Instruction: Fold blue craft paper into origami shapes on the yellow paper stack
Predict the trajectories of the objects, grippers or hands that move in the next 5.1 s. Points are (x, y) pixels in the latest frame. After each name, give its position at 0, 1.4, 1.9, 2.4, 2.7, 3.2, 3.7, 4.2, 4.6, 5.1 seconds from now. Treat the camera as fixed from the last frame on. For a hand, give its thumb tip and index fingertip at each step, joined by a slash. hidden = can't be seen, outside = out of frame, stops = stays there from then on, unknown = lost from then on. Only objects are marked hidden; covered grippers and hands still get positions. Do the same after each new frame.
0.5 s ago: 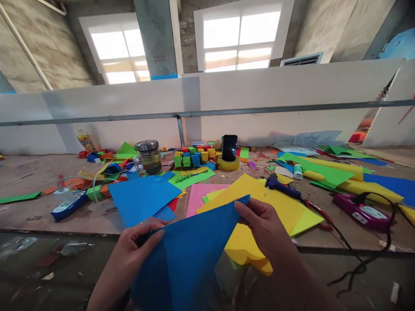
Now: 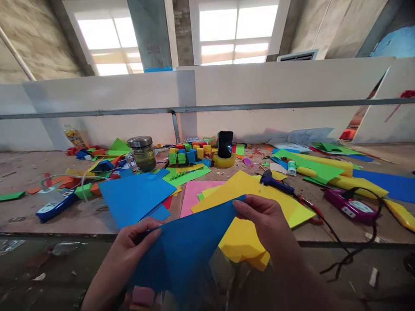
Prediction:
blue craft paper sheet: (182, 249) (191, 259) (195, 255) (189, 252) (188, 252) (187, 250) (187, 250) (187, 258) (183, 262) (182, 255)
left hand: (163, 227)/(165, 233) (173, 227)/(170, 234) (174, 227)/(172, 231) (172, 232)/(166, 237) (171, 234)/(166, 241) (171, 229)/(166, 236) (170, 232)/(163, 240) (168, 237)/(162, 242) (165, 239)/(158, 244) (162, 239)/(157, 244)
right hand: (234, 204)/(232, 206) (243, 197)/(248, 197) (242, 196)/(248, 196) (244, 202)/(245, 205) (243, 202)/(245, 202) (240, 202)/(239, 207) (242, 206)/(242, 205) (242, 210)/(244, 212) (238, 208)/(241, 214) (235, 210)/(234, 205)

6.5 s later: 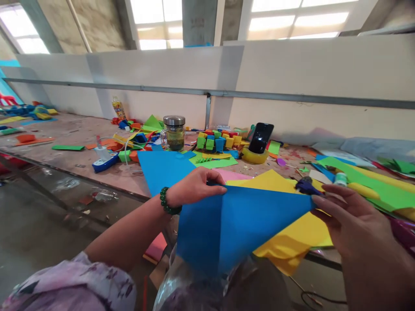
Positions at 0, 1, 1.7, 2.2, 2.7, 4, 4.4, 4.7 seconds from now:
blue craft paper sheet: (232, 225) (224, 199) (217, 203) (216, 208) (229, 195) (221, 201) (226, 192) (227, 194)
left hand: (229, 191)/(225, 193) (229, 184)/(226, 184) (254, 196)/(268, 200) (256, 208)/(275, 213) (231, 220)/(252, 221) (215, 255)/(222, 246) (245, 242)/(238, 213) (229, 237)/(228, 216)
right hand: (311, 194)/(322, 187) (278, 200)/(281, 196) (279, 205)/(283, 197) (277, 205)/(282, 196) (277, 204)/(282, 195) (280, 205)/(283, 197) (286, 202)/(297, 191) (286, 203)/(295, 194)

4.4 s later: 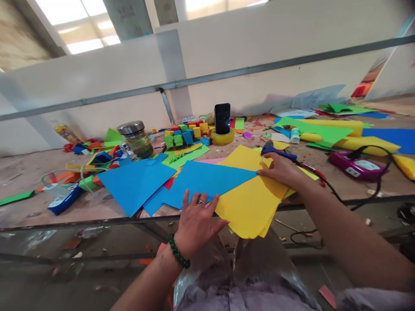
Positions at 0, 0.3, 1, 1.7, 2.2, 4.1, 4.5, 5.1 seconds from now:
blue craft paper sheet: (204, 181) (205, 183) (205, 183) (204, 184) (203, 185) (234, 214) (235, 217) (233, 214)
left hand: (227, 220)/(217, 196) (214, 222)/(209, 203) (199, 220)/(202, 207) (194, 224)/(198, 209) (188, 227)/(192, 210) (216, 182)/(213, 187) (218, 187)/(209, 190) (216, 193)/(209, 192)
right hand: (256, 170)/(263, 157) (257, 170)/(263, 160) (255, 171)/(262, 162) (259, 173)/(272, 177) (236, 182)/(241, 170) (283, 171)/(289, 179) (282, 174)/(288, 180) (279, 178)/(281, 176)

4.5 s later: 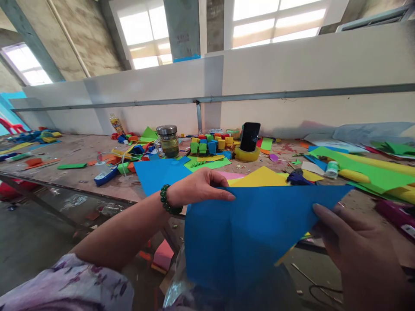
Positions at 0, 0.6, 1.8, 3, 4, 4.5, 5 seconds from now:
blue craft paper sheet: (248, 233) (246, 230) (230, 234) (225, 211) (226, 213) (222, 200) (224, 198)
left hand: (237, 199)/(227, 199) (233, 204)/(227, 202) (235, 218)/(228, 222) (245, 198)/(250, 199) (255, 220)/(257, 203) (251, 247)/(252, 223) (242, 244)/(250, 227)
right hand: (307, 205)/(314, 214) (304, 208)/(306, 208) (299, 199)/(298, 201) (259, 199)/(254, 203) (253, 189)/(258, 187) (247, 196)/(252, 183) (255, 185)/(258, 181)

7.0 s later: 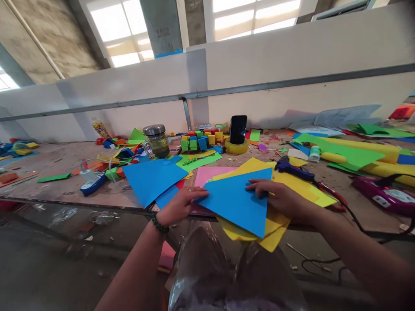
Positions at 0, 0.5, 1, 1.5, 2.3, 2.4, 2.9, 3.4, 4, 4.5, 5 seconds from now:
blue craft paper sheet: (239, 199) (239, 194) (248, 190) (248, 189) (249, 188) (249, 188) (248, 186) (248, 188) stops
left hand: (196, 200)/(210, 193) (220, 227)/(225, 194) (218, 193)/(208, 200) (217, 192)/(214, 180) (217, 192)/(217, 183) (220, 192)/(218, 184) (218, 190)/(217, 178) (220, 196)/(213, 178) (223, 194)/(215, 174) (217, 192)/(214, 176) (216, 195)/(216, 181)
right hand: (265, 196)/(257, 196) (263, 208)/(255, 207) (265, 200)/(274, 200) (266, 199)/(273, 188) (267, 196)/(271, 189) (267, 196)/(272, 188) (266, 192)/(277, 184) (264, 194)/(275, 184) stops

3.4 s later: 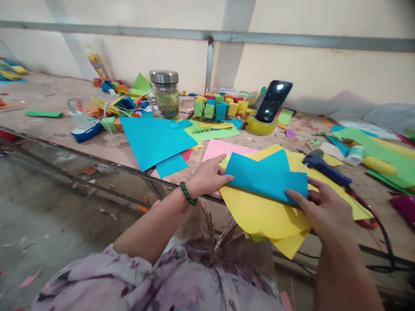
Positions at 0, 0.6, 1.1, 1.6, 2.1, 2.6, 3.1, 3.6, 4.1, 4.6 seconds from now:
left hand: (232, 177)/(227, 155) (236, 177)/(231, 151) (229, 173)/(229, 153) (227, 175)/(229, 159) (226, 178)/(229, 159) (224, 178)/(232, 159) (224, 182)/(238, 181) (225, 183)/(245, 181) (221, 186)/(236, 183) (224, 186)/(234, 185)
right hand: (286, 188)/(299, 179) (286, 188)/(297, 178) (284, 190)/(298, 177) (284, 190)/(296, 178) (284, 191)/(295, 179) (283, 189)/(293, 180) (285, 191)/(291, 180) (286, 190)/(291, 182) stops

